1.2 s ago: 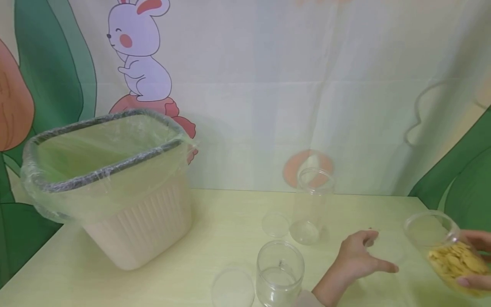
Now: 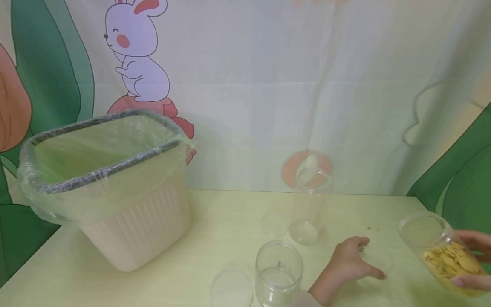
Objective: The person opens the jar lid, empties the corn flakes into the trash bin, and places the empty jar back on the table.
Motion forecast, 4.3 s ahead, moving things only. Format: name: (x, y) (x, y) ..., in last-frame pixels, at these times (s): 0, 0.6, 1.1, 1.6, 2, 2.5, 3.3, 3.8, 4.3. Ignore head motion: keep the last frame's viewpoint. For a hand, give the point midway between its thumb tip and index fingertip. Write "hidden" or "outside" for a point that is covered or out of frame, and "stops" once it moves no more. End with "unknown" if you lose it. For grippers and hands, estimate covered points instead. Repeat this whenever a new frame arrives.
clear plastic jar: (440, 252) (439, 252) (439, 252) (439, 252) (440, 253) (442, 251) (444, 247) (440, 244) (432, 239)
clear round jar lid: (375, 260) (370, 274) (370, 277) (371, 278) stops
yellow corn flakes: (453, 264) (452, 263) (451, 263) (450, 263) (452, 264) (453, 262) (455, 259) (450, 256) (440, 252)
left hand: (368, 249) (366, 261) (365, 265) (364, 267) (365, 265) (368, 259) (380, 244) (381, 229) (373, 219)
right hand: (433, 248) (435, 248) (432, 248) (433, 247) (433, 248) (436, 247) (440, 245) (433, 240) (422, 236)

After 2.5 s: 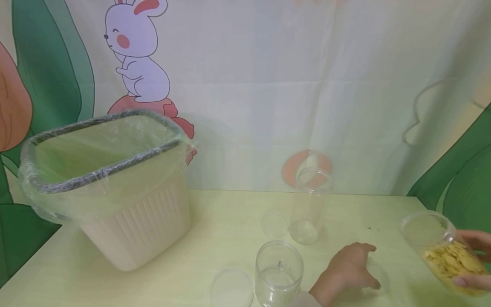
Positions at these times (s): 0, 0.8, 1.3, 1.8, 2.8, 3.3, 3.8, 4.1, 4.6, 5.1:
clear plastic jar: (442, 251) (444, 247) (440, 243) (432, 238) (382, 226) (354, 220) (337, 210) (324, 206) (301, 197) (280, 185)
yellow corn flakes: (453, 262) (455, 259) (450, 256) (441, 251) (389, 236) (362, 230) (346, 222) (335, 218) (313, 209) (291, 198)
left hand: (369, 258) (380, 243) (381, 228) (373, 218) (316, 211) (282, 207) (250, 206) (228, 203) (195, 195) (154, 184)
right hand: (436, 247) (441, 244) (433, 240) (422, 236) (377, 224) (353, 219) (336, 214) (323, 209) (302, 203) (284, 195)

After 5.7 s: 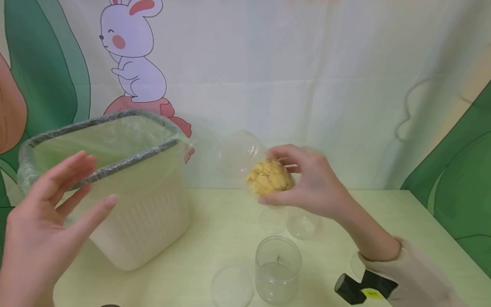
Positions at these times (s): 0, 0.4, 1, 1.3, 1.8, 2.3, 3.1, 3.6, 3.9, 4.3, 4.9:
clear plastic jar: (257, 166) (244, 161) (227, 157) (217, 156) (207, 152) (197, 145) (183, 132) (177, 127) (172, 125) (163, 121) (153, 120)
yellow corn flakes: (269, 179) (258, 173) (241, 167) (234, 165) (225, 160) (215, 152) (199, 140) (189, 135) (184, 132) (178, 130) (168, 128)
left hand: (113, 176) (90, 174) (64, 174) (56, 171) (54, 171) (62, 173) stops
right hand: (262, 177) (253, 172) (236, 166) (229, 163) (221, 159) (211, 151) (201, 138) (193, 134) (190, 130) (187, 125) (181, 122)

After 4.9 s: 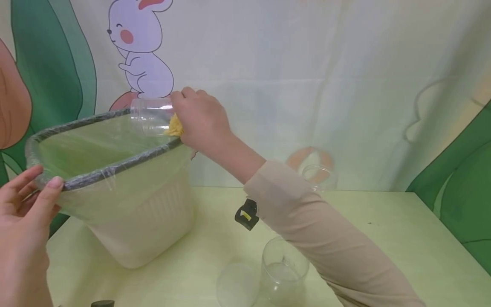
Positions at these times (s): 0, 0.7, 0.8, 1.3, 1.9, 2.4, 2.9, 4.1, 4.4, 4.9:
clear plastic jar: (160, 117) (154, 123) (154, 124) (150, 127) (152, 127) (151, 128) (146, 109) (176, 113) (184, 114) (201, 115)
yellow corn flakes: (176, 125) (157, 135) (157, 136) (145, 144) hidden hidden hidden hidden hidden hidden
right hand: (189, 120) (181, 119) (180, 119) (170, 117) (159, 117) (151, 120) (160, 89) (197, 100) (205, 102) (224, 107)

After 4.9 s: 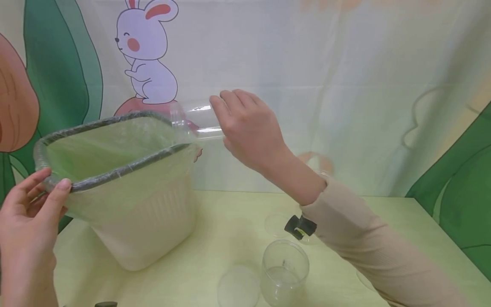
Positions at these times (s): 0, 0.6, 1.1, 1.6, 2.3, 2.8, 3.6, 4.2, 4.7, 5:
clear plastic jar: (204, 120) (227, 120) (242, 123) (264, 127) (287, 135) (303, 142) (331, 164) (356, 182) (370, 194) (377, 200)
right hand: (227, 112) (244, 121) (256, 127) (273, 131) (297, 138) (310, 146) (333, 164) (354, 182) (368, 196) (372, 201)

